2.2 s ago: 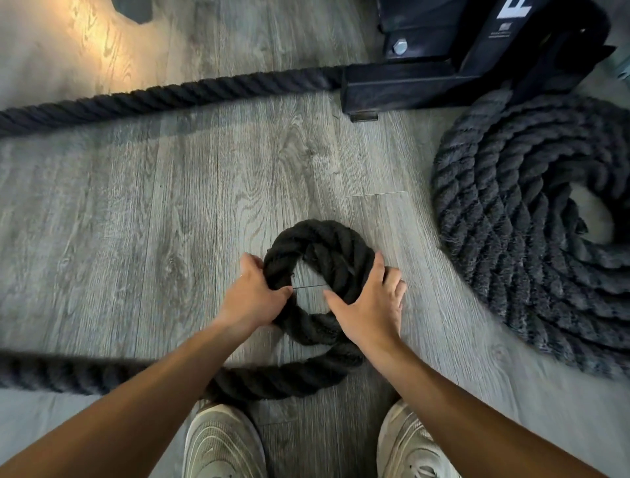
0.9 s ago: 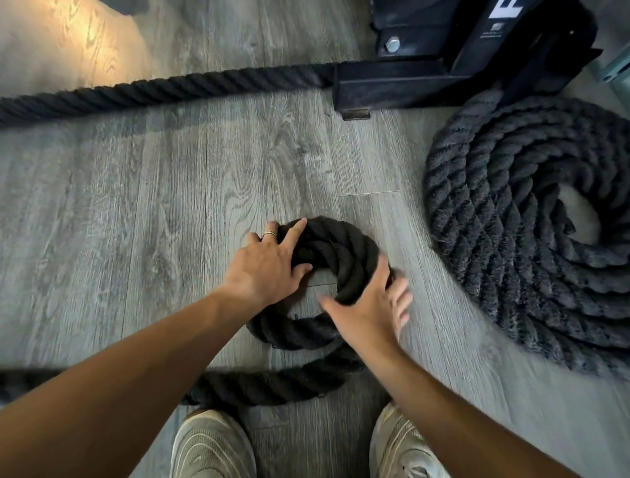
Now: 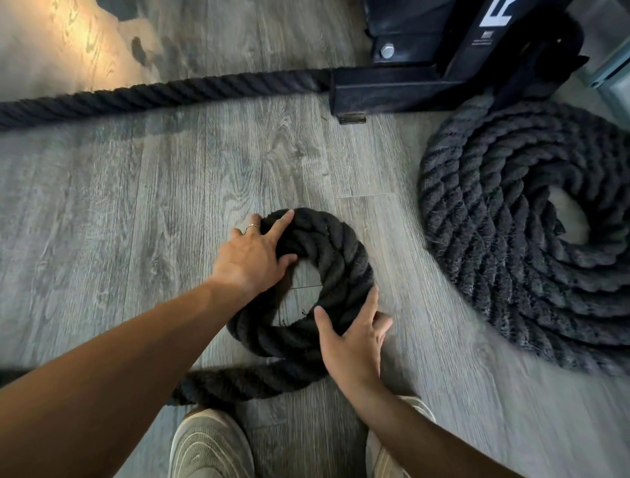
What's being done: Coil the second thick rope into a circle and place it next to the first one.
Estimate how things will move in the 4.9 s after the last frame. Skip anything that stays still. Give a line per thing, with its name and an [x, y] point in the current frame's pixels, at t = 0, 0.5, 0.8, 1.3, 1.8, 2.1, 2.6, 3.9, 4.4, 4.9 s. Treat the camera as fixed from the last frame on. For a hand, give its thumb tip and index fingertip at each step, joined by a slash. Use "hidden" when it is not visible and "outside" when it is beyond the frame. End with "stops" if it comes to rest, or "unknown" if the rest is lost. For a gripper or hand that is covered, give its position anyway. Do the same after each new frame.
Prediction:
thick black battle rope: [300, 337] [300, 327] [299, 331] [291, 328] [297, 329] [300, 327] [303, 326] [287, 308] [292, 306] [281, 301]
left hand: [295, 251]/[288, 205] [271, 276]/[226, 249] [268, 266]/[220, 250] [291, 256]/[284, 206] [283, 244]/[266, 202] [262, 267]/[225, 225] [265, 241]/[227, 225] [201, 274]/[200, 285] [206, 232]/[200, 225] [205, 291]/[190, 302]
right hand: [314, 311]/[375, 285] [322, 248]/[361, 217] [320, 294]/[381, 264] [313, 273]/[318, 207] [324, 286]/[370, 262] [320, 238]/[349, 202] [335, 312]/[397, 291] [359, 235]/[373, 225] [357, 313]/[392, 299] [358, 219]/[369, 211]

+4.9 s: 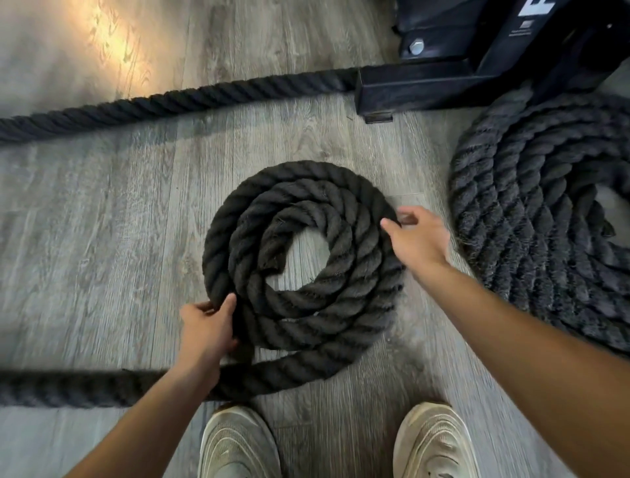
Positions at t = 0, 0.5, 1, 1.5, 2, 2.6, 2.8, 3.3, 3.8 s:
thick black battle rope: [307, 301] [311, 299] [310, 290] [311, 282] [308, 272] [302, 268] [298, 272] [302, 271] [306, 266]
left hand: [234, 289]/[219, 300] [223, 236]/[217, 231] [245, 284]/[223, 290] [222, 248]/[219, 250] [232, 268]/[228, 298] [253, 283]/[246, 300] [257, 294]/[247, 331] [218, 261]/[214, 270] [223, 259]/[223, 287]
right hand: [385, 219]/[397, 211] [357, 320]/[397, 302] [395, 231]/[408, 225] [365, 303]/[403, 284] [394, 261]/[410, 255] [384, 253]/[396, 247] [403, 227]/[407, 225] [364, 294]/[391, 277] [403, 259]/[415, 257]

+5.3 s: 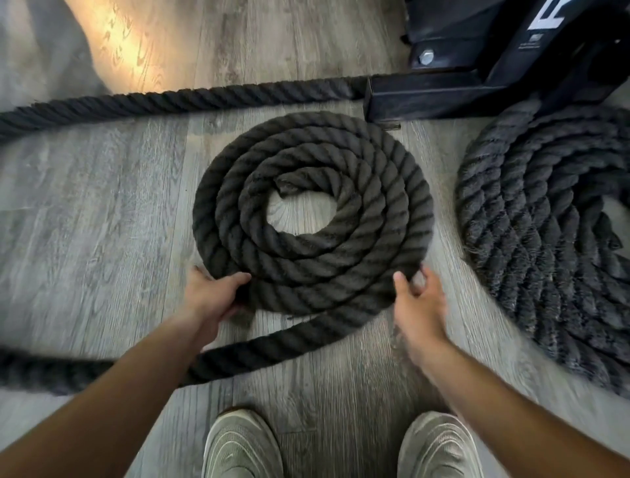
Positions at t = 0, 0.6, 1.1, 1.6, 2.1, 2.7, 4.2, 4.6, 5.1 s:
thick black battle rope: [312, 251] [312, 253] [311, 256] [311, 255] [308, 255] [309, 254] [299, 262] [308, 259] [309, 261]
left hand: [248, 272]/[221, 265] [214, 239]/[184, 222] [275, 302]/[247, 288] [213, 242]/[189, 219] [270, 299]/[226, 282] [208, 251]/[166, 234] [269, 269]/[245, 238] [293, 253]/[278, 235] [339, 240]/[301, 244]
right hand: [396, 274]/[414, 267] [356, 328]/[390, 315] [420, 244]/[431, 239] [347, 341]/[388, 320] [420, 252]/[430, 246] [365, 314]/[384, 317] [397, 279]/[420, 272] [368, 312]/[408, 298] [419, 279]/[447, 267]

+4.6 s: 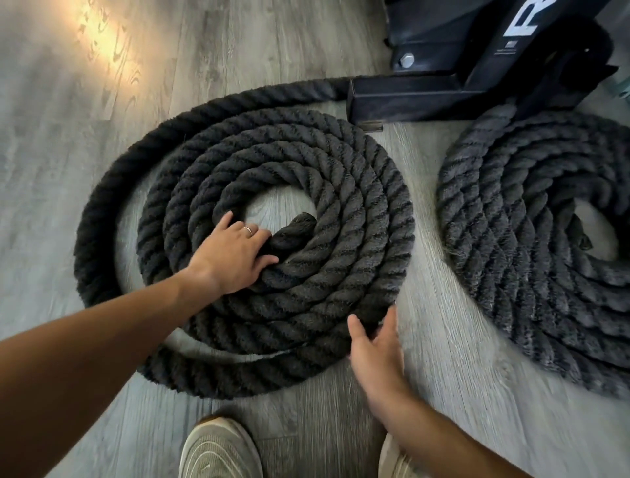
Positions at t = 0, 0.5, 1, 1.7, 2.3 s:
thick black battle rope: [290, 261] [291, 263] [292, 272] [319, 258] [324, 256]
left hand: [275, 256]/[261, 237] [321, 242]/[284, 246] [268, 289]/[266, 262] [329, 267]/[302, 251] [343, 276]/[314, 238]
right hand: [350, 314]/[391, 299] [400, 281]/[428, 269] [370, 343]/[409, 327] [411, 297]/[442, 276] [386, 295]/[425, 265]

